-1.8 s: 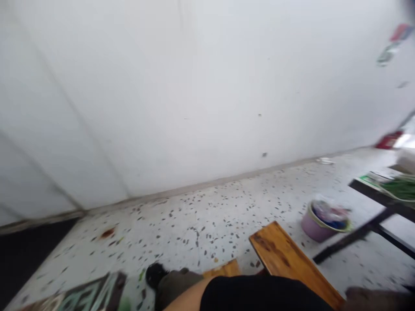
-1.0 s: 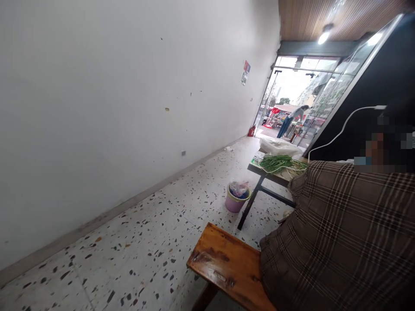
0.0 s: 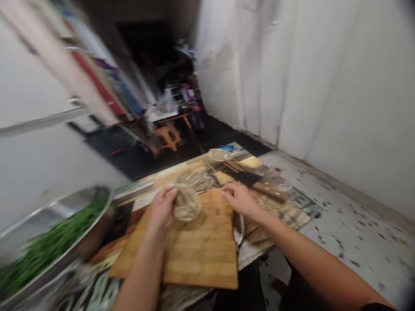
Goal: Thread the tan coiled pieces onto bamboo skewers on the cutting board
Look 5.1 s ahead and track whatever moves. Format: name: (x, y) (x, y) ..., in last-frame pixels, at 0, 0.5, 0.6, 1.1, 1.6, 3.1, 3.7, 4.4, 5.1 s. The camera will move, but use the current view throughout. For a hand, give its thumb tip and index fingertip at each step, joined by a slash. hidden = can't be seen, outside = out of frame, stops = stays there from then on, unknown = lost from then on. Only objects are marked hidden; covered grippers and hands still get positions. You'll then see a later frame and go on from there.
tan coiled piece: hidden (179, 191) (184, 187) (164, 188) (155, 188) (162, 188) (163, 192) (165, 193) (169, 191)
bamboo skewer: hidden hidden hidden (188, 194) (191, 207) (189, 204) (188, 205) (191, 205) (199, 211)
right hand: (221, 195)/(220, 195) (186, 193)/(197, 196) (189, 191)/(199, 194) (192, 196)/(187, 193) (190, 207)/(184, 209) (189, 206)/(185, 211) (187, 205)/(182, 208) (189, 205)/(187, 211) (186, 203)/(186, 208)

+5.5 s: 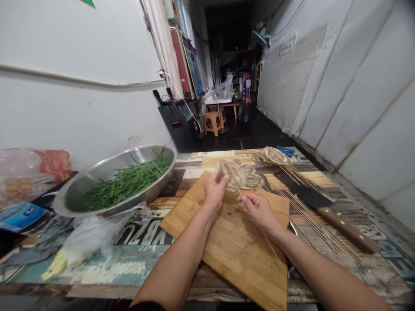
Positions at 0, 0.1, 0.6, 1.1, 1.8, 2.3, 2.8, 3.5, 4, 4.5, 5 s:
tan coiled piece: (226, 173) (226, 173) (227, 174) (224, 174) (225, 177) (227, 175) (228, 175) (230, 177) stops
bamboo skewer: (254, 216) (254, 216) (254, 218) (253, 216) (253, 221) (259, 222) (251, 216) (253, 219) (253, 219) (250, 213) (253, 205)
left hand: (229, 175)/(226, 173) (229, 175)/(226, 173) (231, 177)/(227, 176) (227, 173)/(224, 174) (224, 173)/(221, 174) (223, 174)/(220, 183) (224, 175)/(223, 181) (225, 176)/(224, 182) (227, 177)/(226, 181) (221, 172)/(218, 171) unknown

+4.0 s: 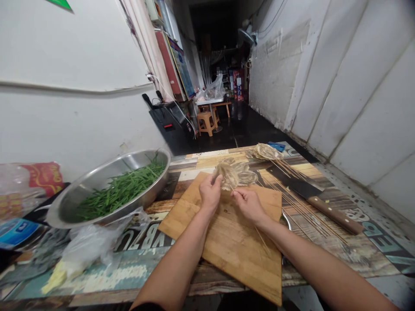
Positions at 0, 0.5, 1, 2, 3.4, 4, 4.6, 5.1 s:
bamboo skewer: (248, 213) (245, 208) (247, 201) (252, 206) (256, 207) (251, 201) stops
left hand: (221, 176)/(221, 180) (215, 171)/(213, 170) unknown
right hand: (234, 192)/(233, 199) (235, 194)/(234, 203) (238, 191)/(236, 198) (235, 190)/(234, 196) (240, 189)/(239, 194) (242, 189)/(240, 197) stops

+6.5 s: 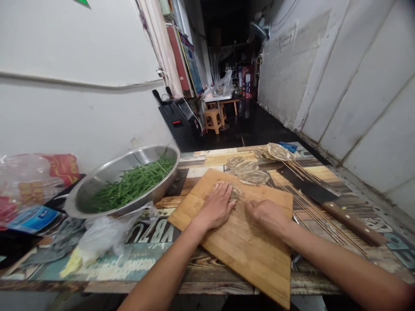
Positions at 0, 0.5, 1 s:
left hand: (236, 203)/(233, 187) (228, 204)/(223, 188) (220, 187)/(216, 177)

